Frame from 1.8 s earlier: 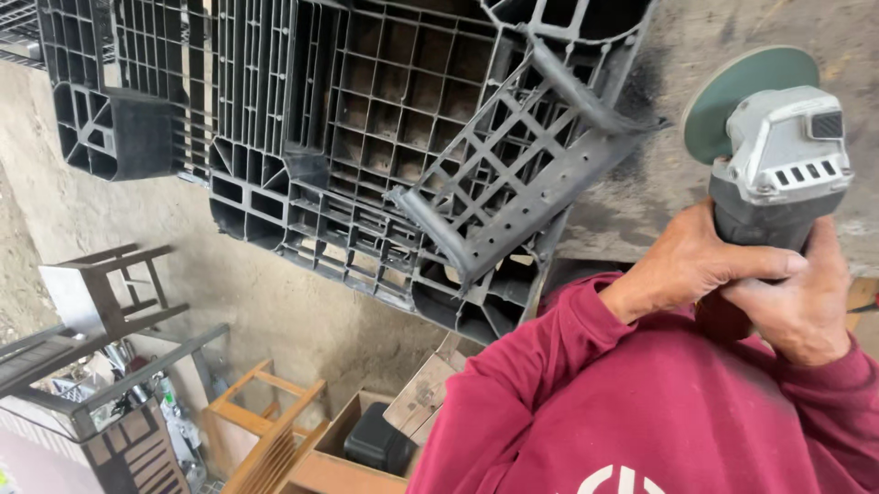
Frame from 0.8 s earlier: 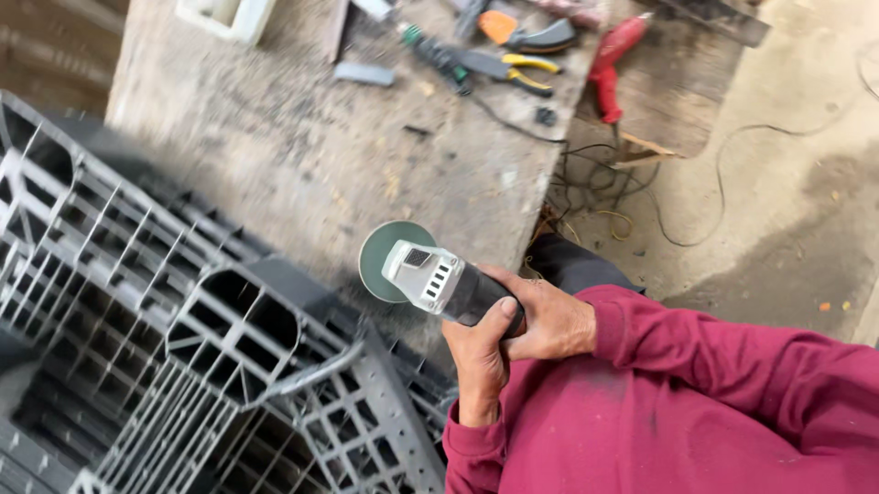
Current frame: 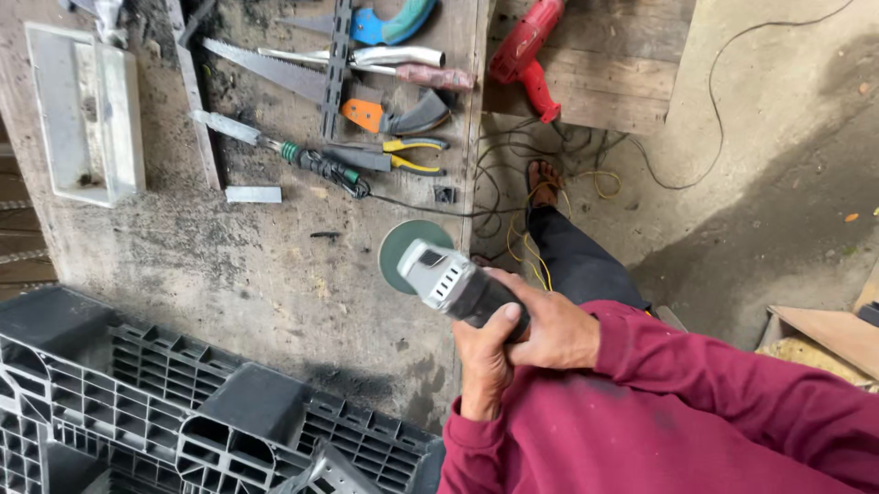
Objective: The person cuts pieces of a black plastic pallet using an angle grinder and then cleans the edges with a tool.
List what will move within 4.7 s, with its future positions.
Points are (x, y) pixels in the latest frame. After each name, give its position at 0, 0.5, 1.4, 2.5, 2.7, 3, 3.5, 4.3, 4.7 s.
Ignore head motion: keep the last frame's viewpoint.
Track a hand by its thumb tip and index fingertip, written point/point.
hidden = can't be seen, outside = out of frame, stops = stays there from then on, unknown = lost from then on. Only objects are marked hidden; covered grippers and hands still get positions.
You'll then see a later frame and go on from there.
angle grinder with green disc: (456, 285) (420, 322) (467, 309) (504, 285) (488, 272) (496, 248) (524, 195) (568, 141) (618, 104)
left hand: (513, 307)/(504, 282) (478, 348)/(467, 310) (518, 329)/(501, 303) (511, 267)/(510, 271) (512, 260)/(504, 262) (515, 249)/(501, 247) (536, 227)/(511, 202) (473, 252)/(493, 258) (526, 275)/(514, 280)
right hand: (502, 350)/(487, 269) (476, 384)/(456, 302) (514, 370)/(492, 289) (536, 239)/(532, 229) (514, 177)/(508, 177) (507, 230)/(515, 245) (515, 212)/(510, 198) (576, 138)/(564, 142) (606, 111)/(610, 108)

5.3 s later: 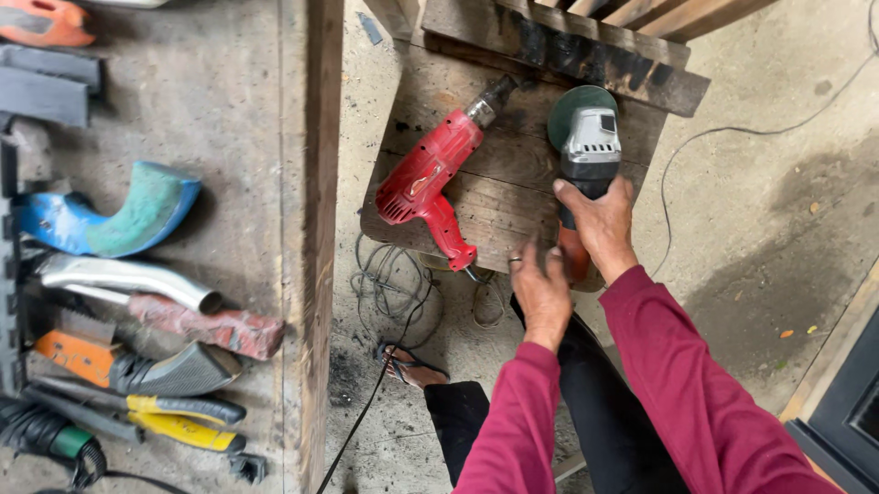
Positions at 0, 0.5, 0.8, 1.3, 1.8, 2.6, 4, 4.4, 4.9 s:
angle grinder with green disc: (586, 176) (610, 129) stops
knife with metal tube handle: (89, 272) (89, 272) (89, 272) (95, 302) (340, 440) outside outside outside outside
left hand: (554, 250)/(533, 229) (497, 381)/(457, 340) outside/(167, 490) (216, 473)/(155, 451) outside/(163, 481) outside outside outside outside
right hand: (554, 183)/(586, 174) (477, 331)/(478, 307) (47, 471)/(13, 446) (50, 434)/(41, 373) outside/(360, 487) outside outside outside outside

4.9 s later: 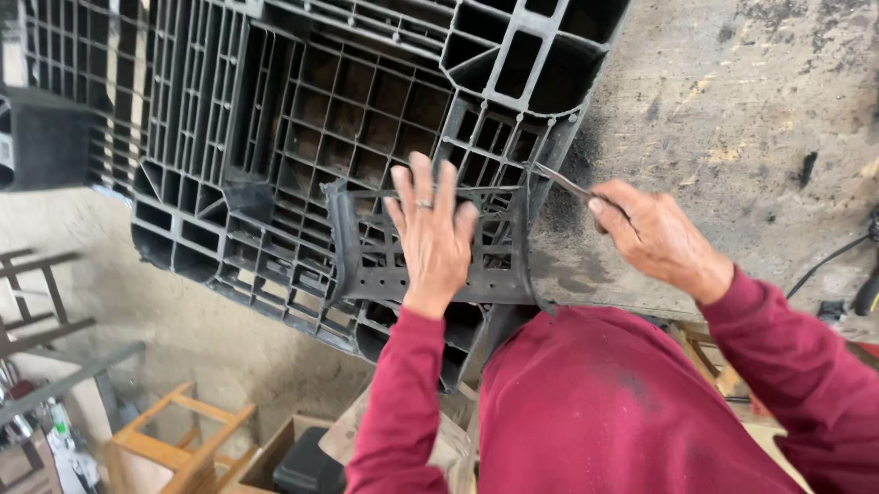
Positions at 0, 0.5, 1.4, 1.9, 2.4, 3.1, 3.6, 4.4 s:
cut black plastic pallet piece: (433, 244) (416, 228) (412, 223) (408, 214) (407, 214) (407, 210) (405, 208) (433, 210)
knife with metal tube handle: (597, 203) (561, 213) (549, 188) (554, 288) (541, 257) (532, 219) (535, 223) (589, 236)
left hand: (481, 213)/(450, 167) (451, 169)/(424, 135) (450, 165)/(428, 130) (446, 160)/(426, 125) (447, 154)/(427, 120) (447, 153)/(428, 118) (447, 145)/(427, 112) (491, 154)/(476, 142)
right hand: (597, 210)/(594, 207) (559, 220)/(567, 220) (559, 212)/(564, 214) (557, 289)/(560, 290) (551, 266)/(549, 263) (544, 240)/(551, 239) (549, 245)/(553, 239) (592, 242)/(589, 237)

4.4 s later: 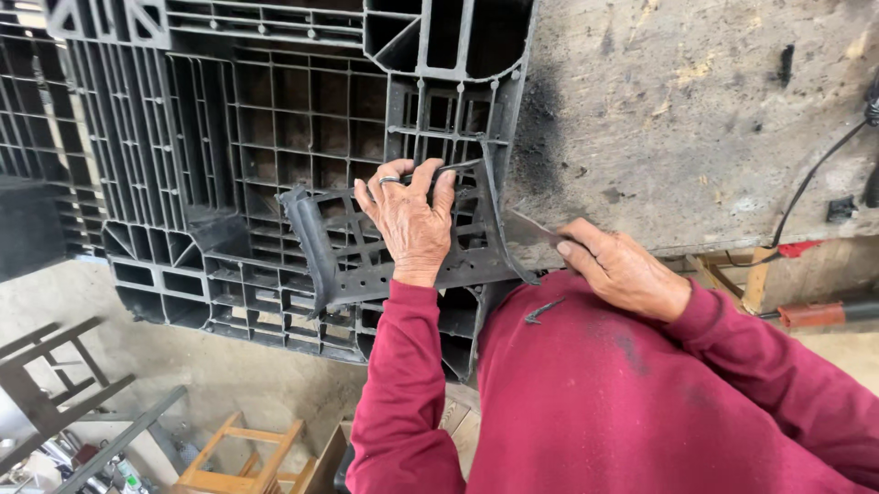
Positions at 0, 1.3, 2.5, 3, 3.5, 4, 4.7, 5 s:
cut black plastic pallet piece: (405, 236) (443, 291) (446, 282) (441, 284) (440, 283) (440, 276) (443, 271) (436, 268)
knife with metal tube handle: (563, 243) (586, 238) (583, 295) (665, 257) (577, 288) (589, 320) (624, 290) (650, 296)
left hand: (455, 173)/(439, 163) (492, 301)/(478, 265) (500, 301)/(488, 267) (498, 299)/(486, 263) (499, 295)/(485, 260) (493, 287)/(480, 251) (506, 283)/(499, 247) (512, 264)/(500, 245)
right hand: (566, 249)/(564, 244) (587, 248)/(589, 262) (586, 309)/(602, 303) (616, 284)/(605, 271) (598, 308)/(600, 298) (600, 315)/(602, 303) (627, 308)/(613, 268) (640, 320)/(628, 270)

